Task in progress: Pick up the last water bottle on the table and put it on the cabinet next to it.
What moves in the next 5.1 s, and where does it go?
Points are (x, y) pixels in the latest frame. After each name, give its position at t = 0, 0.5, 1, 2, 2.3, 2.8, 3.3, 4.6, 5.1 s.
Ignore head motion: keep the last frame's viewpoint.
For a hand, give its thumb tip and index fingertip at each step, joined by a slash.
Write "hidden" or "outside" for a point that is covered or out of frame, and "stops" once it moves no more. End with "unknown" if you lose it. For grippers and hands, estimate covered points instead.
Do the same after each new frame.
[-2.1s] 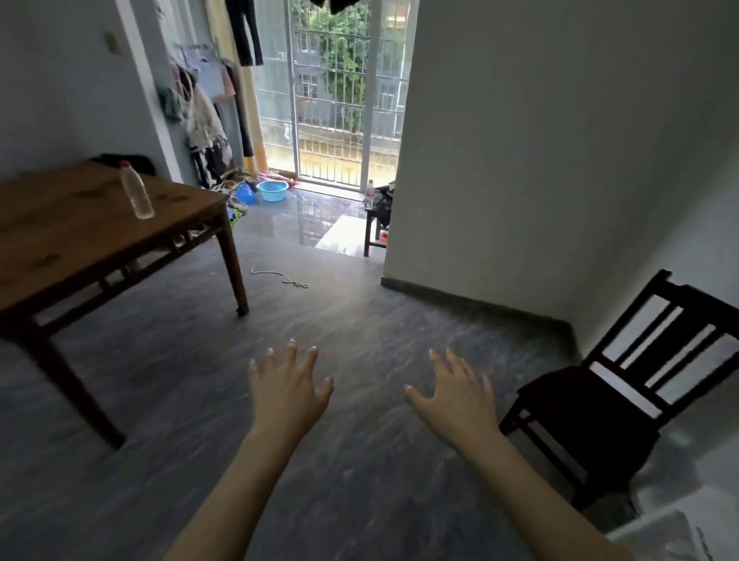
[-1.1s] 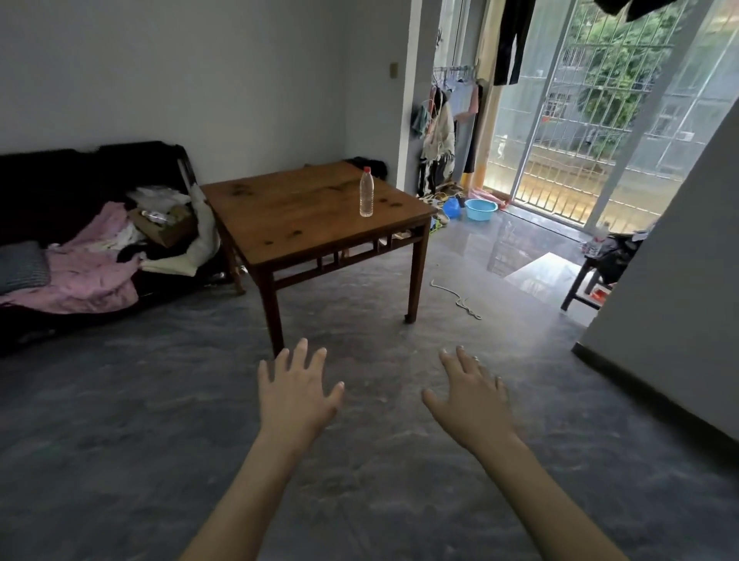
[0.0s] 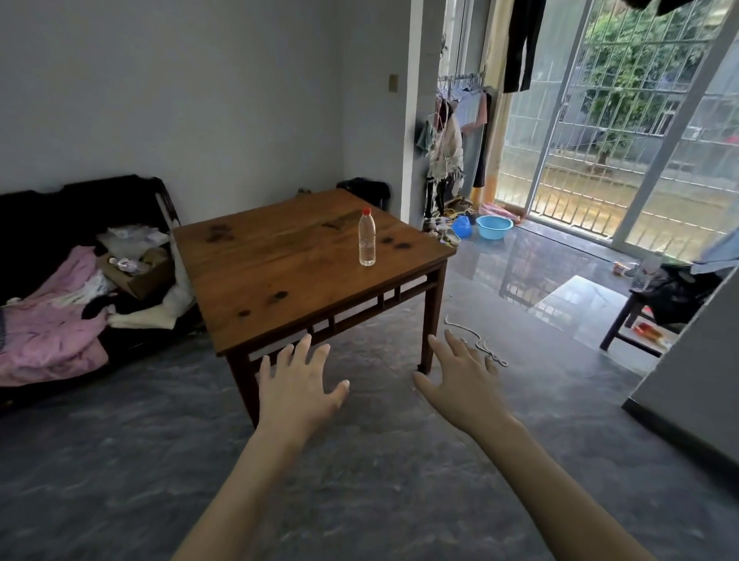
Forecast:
clear water bottle with red cap: (366, 238) (366, 238) (366, 238) (366, 238) (366, 238) (366, 238) (368, 223) (416, 143) (444, 153)
left hand: (350, 374)/(325, 337) (380, 303)/(362, 279) (364, 236)/(349, 223) (369, 209)/(357, 201) (370, 222)/(357, 213) (373, 229)/(366, 220) (374, 213)/(368, 203) (420, 128)/(417, 122) (446, 144)/(448, 129)
right hand: (415, 369)/(432, 330) (430, 306)/(444, 280) (396, 244)/(408, 226) (393, 213)/(398, 204) (382, 219)/(385, 211) (378, 222)/(381, 214) (383, 224)/(386, 224) (428, 168)/(416, 178) (453, 177)/(441, 188)

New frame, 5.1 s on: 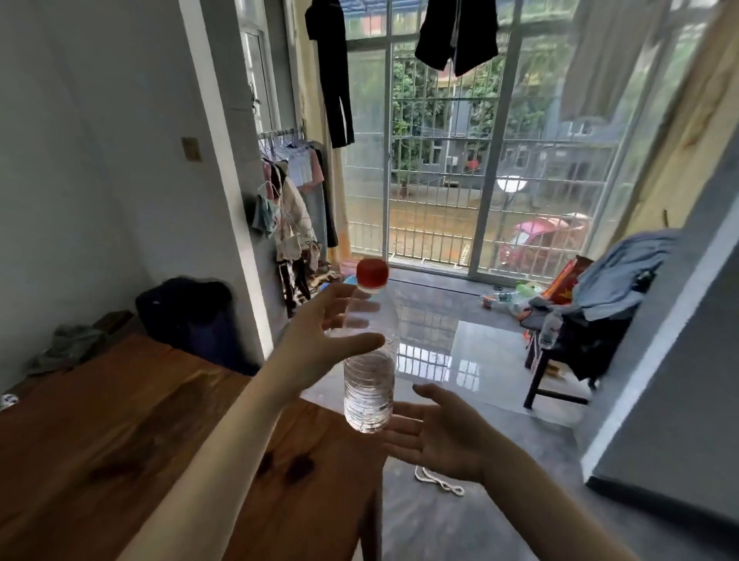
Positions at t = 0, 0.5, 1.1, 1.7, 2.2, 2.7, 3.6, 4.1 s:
clear water bottle with red cap: (371, 349) (566, 521) hidden hidden hidden hidden hidden hidden
left hand: (379, 341)/(368, 298) (592, 524)/(571, 439) unknown
right hand: (404, 393)/(378, 414) outside unknown

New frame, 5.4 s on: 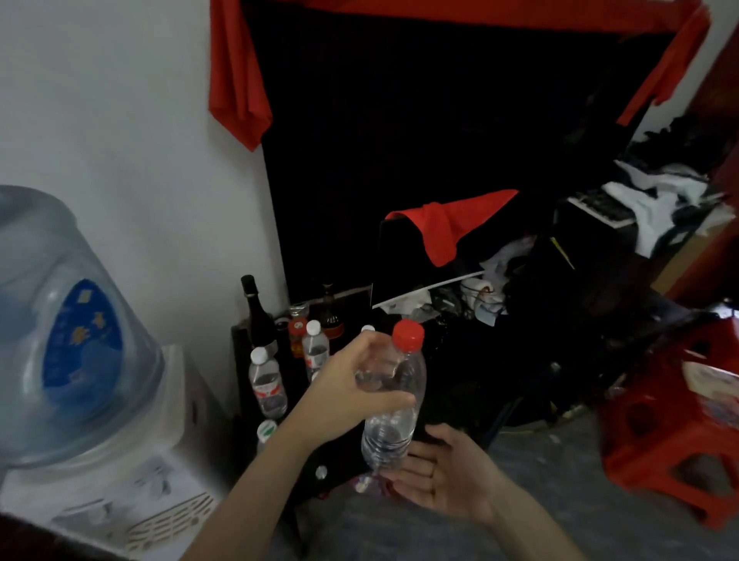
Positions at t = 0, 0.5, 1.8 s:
clear water bottle with red cap: (395, 399) (397, 349) (378, 378)
left hand: (412, 393)/(400, 346) (408, 352)/(394, 320) (390, 382)/(372, 364)
right hand: (423, 433)/(394, 458) (420, 384)/(401, 403) (387, 399)/(381, 411)

